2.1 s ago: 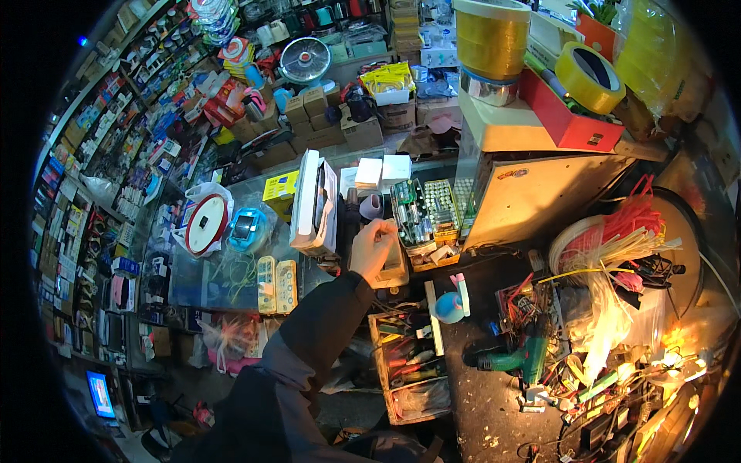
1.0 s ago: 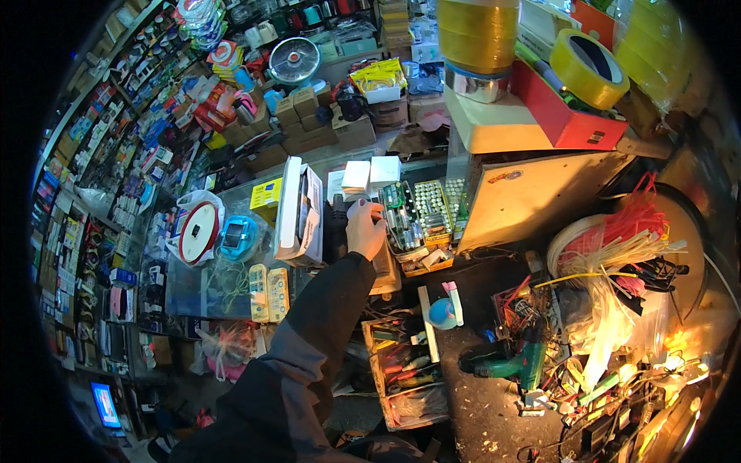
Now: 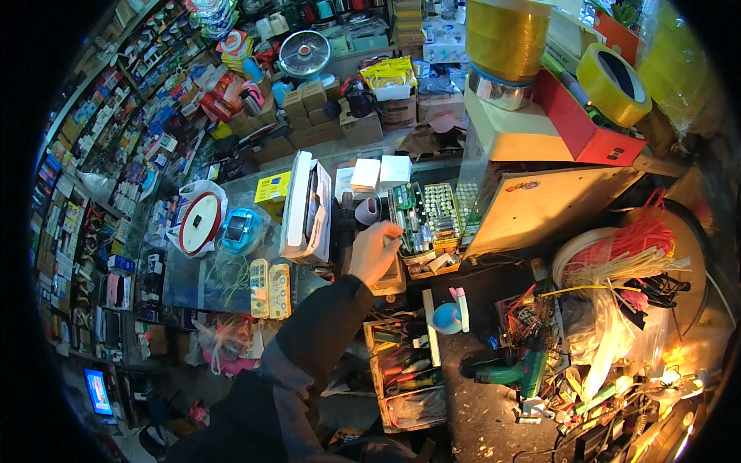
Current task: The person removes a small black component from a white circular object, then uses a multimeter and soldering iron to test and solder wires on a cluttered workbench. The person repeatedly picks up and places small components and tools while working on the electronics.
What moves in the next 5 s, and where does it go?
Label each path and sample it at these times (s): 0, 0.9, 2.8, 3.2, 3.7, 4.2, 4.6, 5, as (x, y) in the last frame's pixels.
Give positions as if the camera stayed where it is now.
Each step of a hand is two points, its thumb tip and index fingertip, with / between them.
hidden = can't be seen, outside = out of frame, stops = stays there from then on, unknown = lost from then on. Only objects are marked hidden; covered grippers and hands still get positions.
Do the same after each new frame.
left hand: (397, 241)/(398, 232) (443, 206)/(447, 196) outside outside outside outside outside (450, 330)/(450, 326)
right hand: outside/(522, 462) outside outside outside outside outside outside outside

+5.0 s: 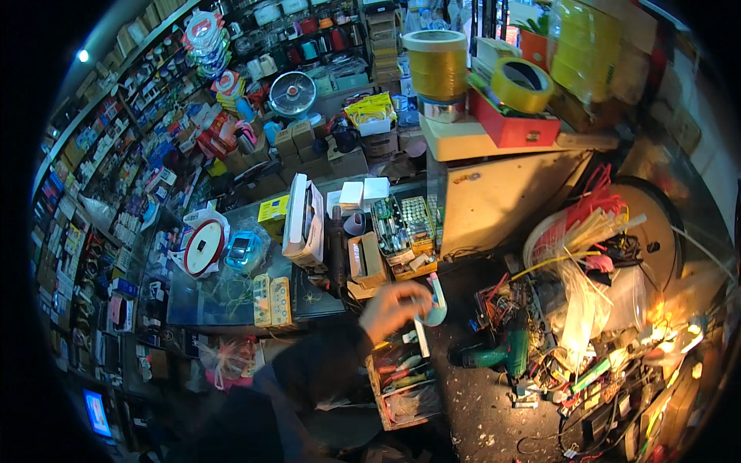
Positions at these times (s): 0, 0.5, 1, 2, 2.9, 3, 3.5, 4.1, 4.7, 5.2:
silver-white battery: hidden hidden hidden hidden hidden hidden (446, 399) outside outside outside
left hand: (428, 307)/(428, 306) (423, 211)/(420, 205) (424, 222)/(416, 214) (381, 225)/(379, 223) (397, 224)/(388, 215) (395, 219)/(388, 213) (451, 379)/(451, 386) (490, 462)/(488, 459) outside outside
right hand: outside/(528, 460) (523, 448)/(520, 445) (516, 451)/(513, 447) (512, 448)/(509, 445) (508, 451)/(504, 448) (504, 457)/(501, 454) outside outside outside outside

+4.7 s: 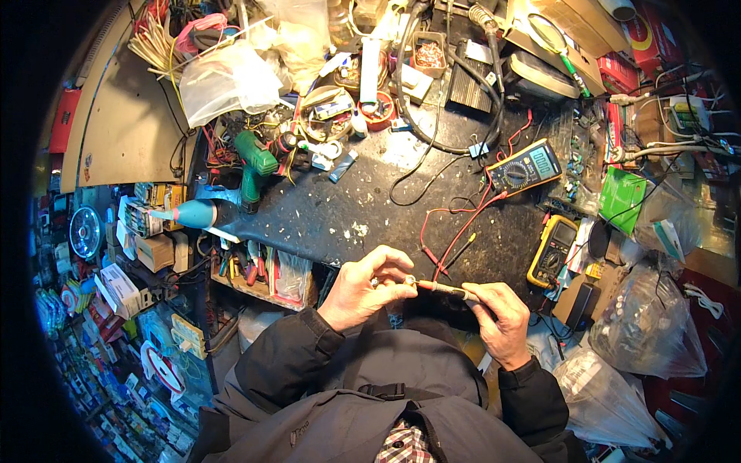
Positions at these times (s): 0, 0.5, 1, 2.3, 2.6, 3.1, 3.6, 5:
red multimeter probe: (447, 289) (444, 285) (439, 251) (441, 257) (435, 266) hidden hidden hidden
black multimeter probe: (470, 300) (467, 295) (425, 320) (454, 313) (456, 263) hidden hidden hidden
silver-white battery: (408, 281) (404, 283) (399, 281) (406, 288) (338, 286) (256, 278) (229, 268) hidden
left hand: (412, 289)/(409, 266) (410, 290)/(404, 278) (399, 260)/(395, 262) (405, 270)/(400, 270) (421, 272)/(420, 267) (249, 273)/(254, 267) (221, 265)/(225, 257) (148, 222)/(139, 222)
right hand: (475, 306)/(470, 285) (477, 298)/(470, 276) (421, 327)/(419, 304) (444, 317)/(448, 293) (460, 258)/(457, 246) (503, 201)/(508, 186) (315, 231)/(324, 213) (281, 249)/(295, 241)

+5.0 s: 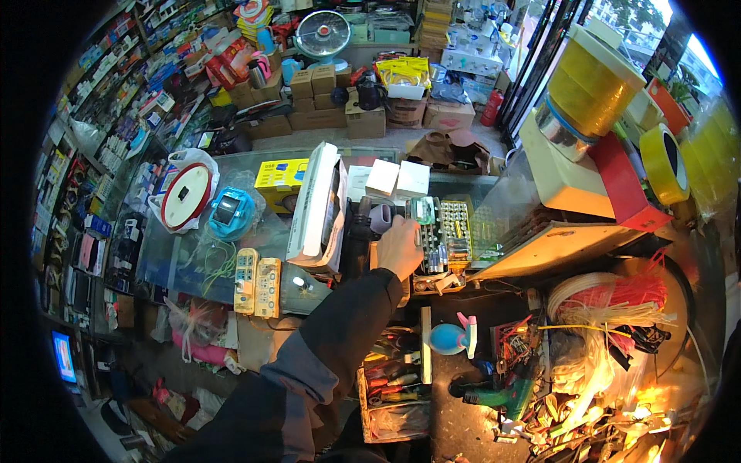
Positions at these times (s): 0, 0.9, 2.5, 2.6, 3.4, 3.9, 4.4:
silver-white battery: hidden hidden (458, 457) (458, 458) outside outside outside
green and black battery pack: (424, 211) (407, 175) (428, 218) stops
left hand: (417, 245)/(415, 227) (431, 192)/(405, 172) (455, 393)/(464, 367) (451, 342)/(456, 316) (440, 264)/(442, 242) (435, 261)/(435, 245) (435, 268)/(436, 250)
right hand: (457, 451)/(457, 446) outside/(449, 459) (464, 435)/(453, 440) (464, 436)/(455, 443) (465, 443)/(454, 448) (466, 445)/(455, 451) (467, 452)/(456, 458)

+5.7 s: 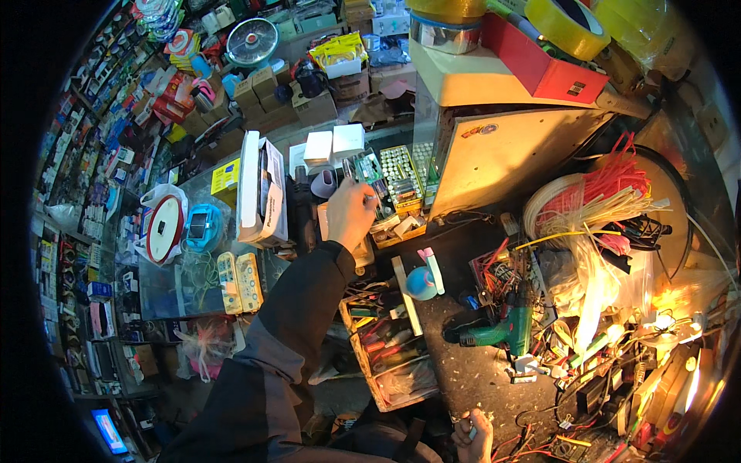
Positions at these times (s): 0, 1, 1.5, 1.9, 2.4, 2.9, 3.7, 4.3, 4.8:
red multimeter probe: hidden hidden hidden hidden hidden (526, 443) (528, 438) outside outside
black multimeter probe: hidden hidden hidden hidden hidden (526, 435) (522, 444) outside outside
silver-white battery: (472, 433) (471, 426) (473, 433) (474, 438) (475, 444) (476, 452) (496, 436) stops
white battery: hidden hidden hidden (423, 317) (476, 429) (478, 448) (502, 428) (504, 436) (504, 436)
left hand: (375, 199)/(370, 195) (390, 213)/(385, 208) (396, 208)/(389, 210) (416, 310)/(422, 311) (480, 432)/(485, 430) (480, 453)/(480, 451) (502, 440)/(507, 427) outside (488, 435)/(493, 427)
right hand: (475, 408)/(470, 413) (471, 404)/(464, 410) (470, 401)/(462, 408) (464, 417)/(455, 416) (484, 441)/(486, 433) (477, 457)/(485, 447) (518, 446)/(522, 445) outside outside

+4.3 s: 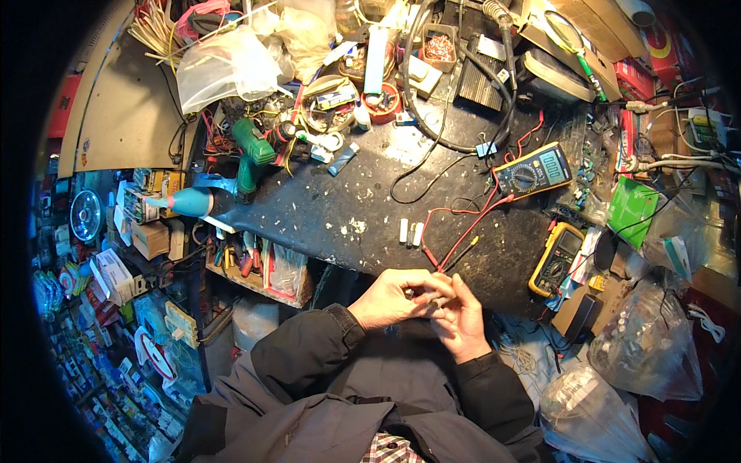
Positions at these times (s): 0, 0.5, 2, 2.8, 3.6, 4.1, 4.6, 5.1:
red multimeter probe: (440, 300) (480, 279) (465, 284) (450, 258) (443, 259) (452, 285) (462, 290) (459, 288)
black multimeter probe: (466, 261) (482, 295) (460, 302) (452, 309) (443, 306) (454, 298) (462, 303) (459, 302)
white battery: (404, 230) (404, 230) (423, 285) (420, 280) (410, 281) (372, 245) (342, 216) (342, 216)
dark battery: (411, 235) (411, 235) (411, 235) (411, 235) (411, 235) (411, 235) (411, 235) (406, 253)
left hand: (436, 310)/(447, 284) (393, 244)/(390, 232) (426, 283)/(423, 273) (416, 263)/(413, 264) (409, 266)/(405, 267) (353, 215)/(345, 209) (410, 251)/(409, 218) (406, 258)/(405, 243)
right hand: (463, 275)/(436, 278) (476, 268)/(475, 255) (470, 286)/(456, 276) (456, 299)/(443, 295) (452, 295)/(438, 287) (465, 283)/(452, 277) (471, 288)/(457, 281) (473, 284)/(454, 279)

